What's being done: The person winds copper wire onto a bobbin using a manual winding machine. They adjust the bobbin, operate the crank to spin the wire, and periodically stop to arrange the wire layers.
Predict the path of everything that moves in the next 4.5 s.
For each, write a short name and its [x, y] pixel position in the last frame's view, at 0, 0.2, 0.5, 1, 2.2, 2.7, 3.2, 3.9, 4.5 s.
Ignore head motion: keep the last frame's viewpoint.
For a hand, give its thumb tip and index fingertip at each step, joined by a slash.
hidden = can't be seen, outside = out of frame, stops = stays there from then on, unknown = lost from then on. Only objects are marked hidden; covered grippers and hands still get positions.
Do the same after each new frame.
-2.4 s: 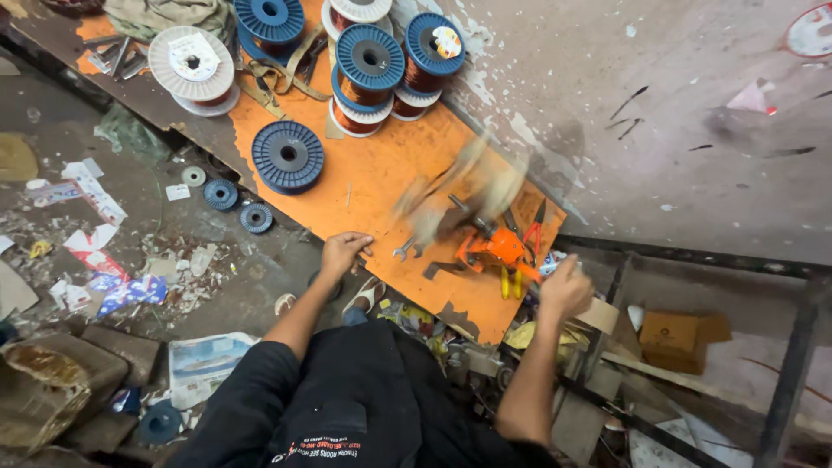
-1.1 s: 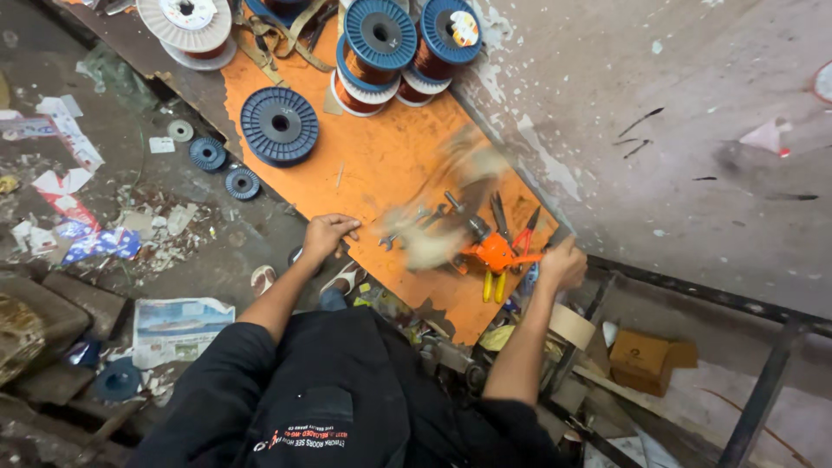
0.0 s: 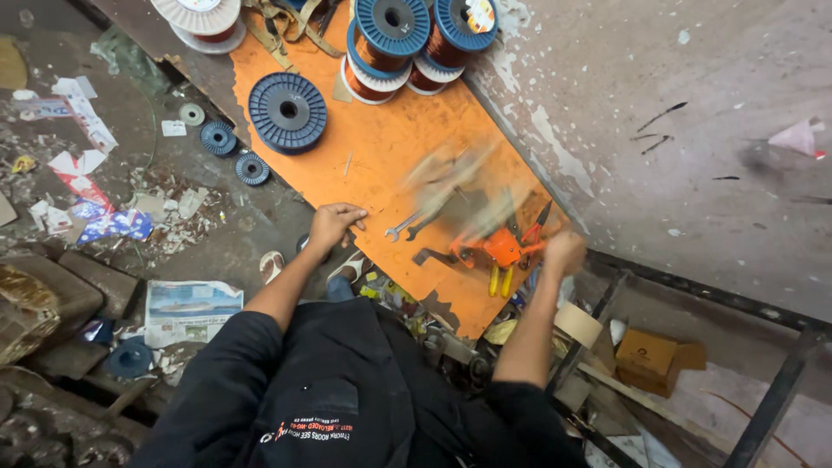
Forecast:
right hand: [567, 216]/[561, 237] [518, 224]/[509, 230] [507, 279]/[493, 295] [566, 224]/[559, 238] [494, 249]/[495, 250] [582, 252]/[562, 268] [496, 244]/[487, 261] [566, 219]/[560, 232] [521, 284]/[510, 301]

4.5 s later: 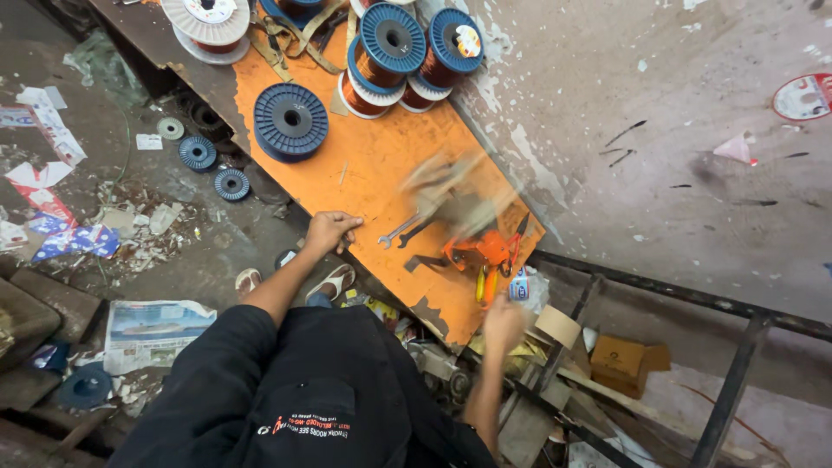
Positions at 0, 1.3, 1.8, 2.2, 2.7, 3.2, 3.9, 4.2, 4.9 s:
right hand: [504, 289]/[494, 308] [544, 268]/[533, 287] [514, 229]/[506, 245] [474, 271]/[462, 289] [523, 281]/[512, 300] [557, 237]/[548, 249] [519, 223]/[512, 240] [501, 228]/[497, 241] [488, 241]/[490, 245]

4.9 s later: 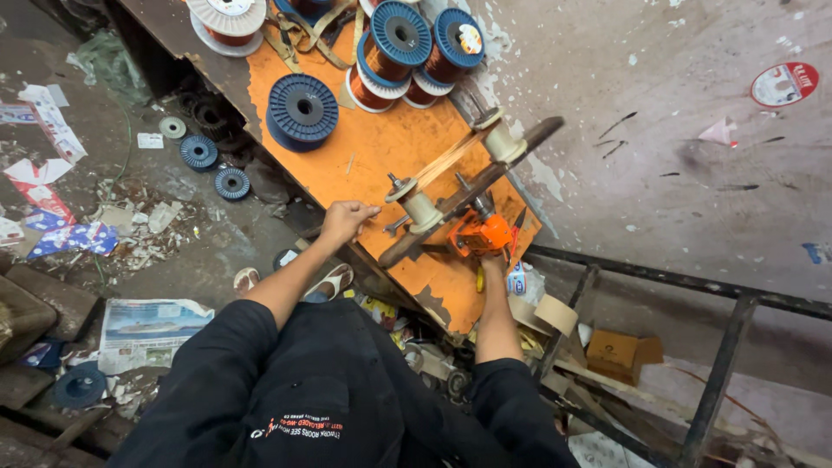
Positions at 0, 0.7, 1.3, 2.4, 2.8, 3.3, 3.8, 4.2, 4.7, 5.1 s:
wooden winding arm with two cream bobbins: [465, 182] [464, 183] [460, 180] [488, 148] [478, 185] [476, 179] stops
thin copper wire: [443, 161] [445, 158] [437, 161] [467, 128] [467, 152] [459, 154] [448, 154] [453, 153] [458, 144] [460, 147]
left hand: [378, 209]/[373, 220] [374, 211]/[370, 222] [316, 146]/[311, 143] [438, 145]/[439, 138] [461, 181]/[451, 163] [453, 173]/[460, 165] [439, 148]/[439, 138] [447, 165]/[458, 158] [461, 141]/[469, 137] [450, 151]/[458, 146]
right hand: [487, 233]/[488, 238] [528, 191]/[534, 181] [439, 151]/[445, 159] [441, 169]/[449, 155] [530, 143]/[531, 137] [465, 165]/[457, 159] [464, 171]/[450, 154] [466, 157]/[459, 153] [456, 153]/[452, 150] [480, 149]/[481, 141]

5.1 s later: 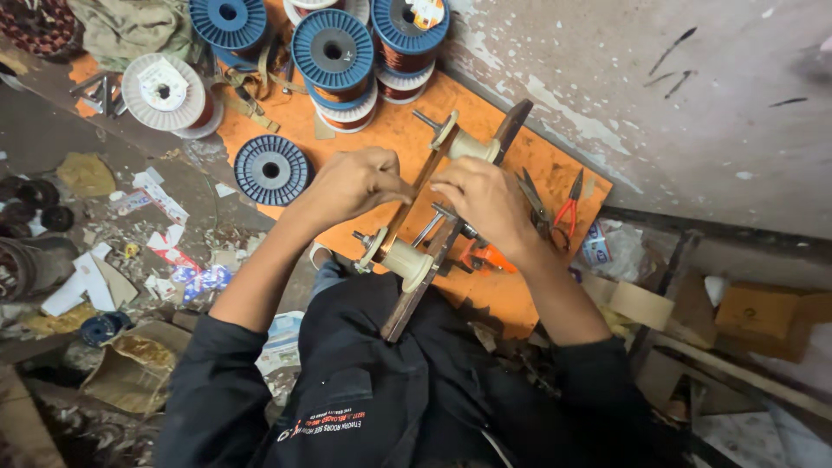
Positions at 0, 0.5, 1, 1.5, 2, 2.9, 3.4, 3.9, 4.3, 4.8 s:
orange hand-crank winding machine: [491, 256] [491, 256] [491, 256] [491, 256] [509, 241] [527, 230] [511, 243] [520, 241] [522, 239] [526, 233]
wooden winding arm with two cream bobbins: [445, 211] [445, 211] [445, 211] [445, 211] [450, 201] [482, 174] [454, 203] [460, 204] [468, 199] [465, 195]
thin copper wire: [412, 194] [409, 201] [409, 191] [409, 192] [418, 190] [443, 164] [438, 173] [435, 180] [435, 183] hidden
left hand: [402, 202]/[410, 192] [418, 195]/[422, 178] [425, 185]/[431, 169] [377, 159]/[376, 153] [357, 278]/[372, 275] [360, 302]/[365, 298] [372, 270]/[378, 266] [384, 249]/[390, 248] stops
right hand: [436, 188]/[437, 176] [436, 179]/[435, 164] [420, 197]/[423, 186] [528, 200]/[520, 191] [517, 281]/[528, 256] [506, 280]/[525, 272] [534, 284]/[546, 304] [619, 214]/[607, 233] [555, 206]/[559, 222] [563, 279]/[562, 297]

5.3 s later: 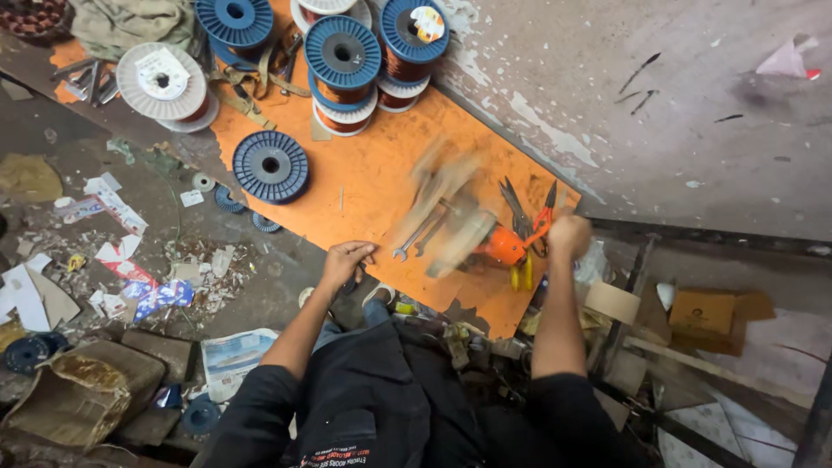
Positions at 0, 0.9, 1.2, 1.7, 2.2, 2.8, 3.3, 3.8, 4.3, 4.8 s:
wooden winding arm with two cream bobbins: [451, 212] [450, 217] [457, 195] [454, 207] [458, 200] [458, 199] [459, 188] [460, 199] [468, 198] [461, 200]
right hand: [565, 204]/[565, 223] [584, 227]/[581, 250] [490, 223]/[500, 236] [585, 250]/[578, 271] [509, 251]/[512, 257] [576, 209]/[577, 233] [503, 244]/[516, 252] [564, 224]/[565, 236] [557, 280]/[557, 300] [510, 229]/[520, 224]

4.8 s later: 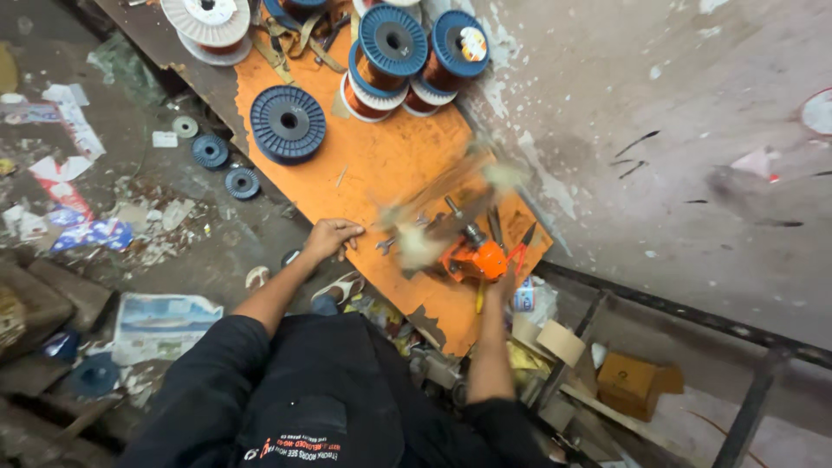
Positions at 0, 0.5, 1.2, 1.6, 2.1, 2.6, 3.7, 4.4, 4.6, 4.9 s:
wooden winding arm with two cream bobbins: [455, 212] [446, 213] [450, 215] [453, 213] [462, 213] [453, 210] [457, 203] [450, 203] [465, 194] [470, 201]
thin copper wire: [437, 189] hidden hidden [434, 189] [445, 187] hidden hidden hidden hidden [456, 178]
right hand: [491, 252]/[500, 250] [558, 286]/[546, 302] [491, 301]/[493, 320] [554, 241]/[545, 260] [496, 307]/[484, 322] [534, 245]/[531, 258] [500, 243]/[500, 253] [551, 269]/[546, 290] [556, 239]/[553, 262] [511, 246]/[510, 268]

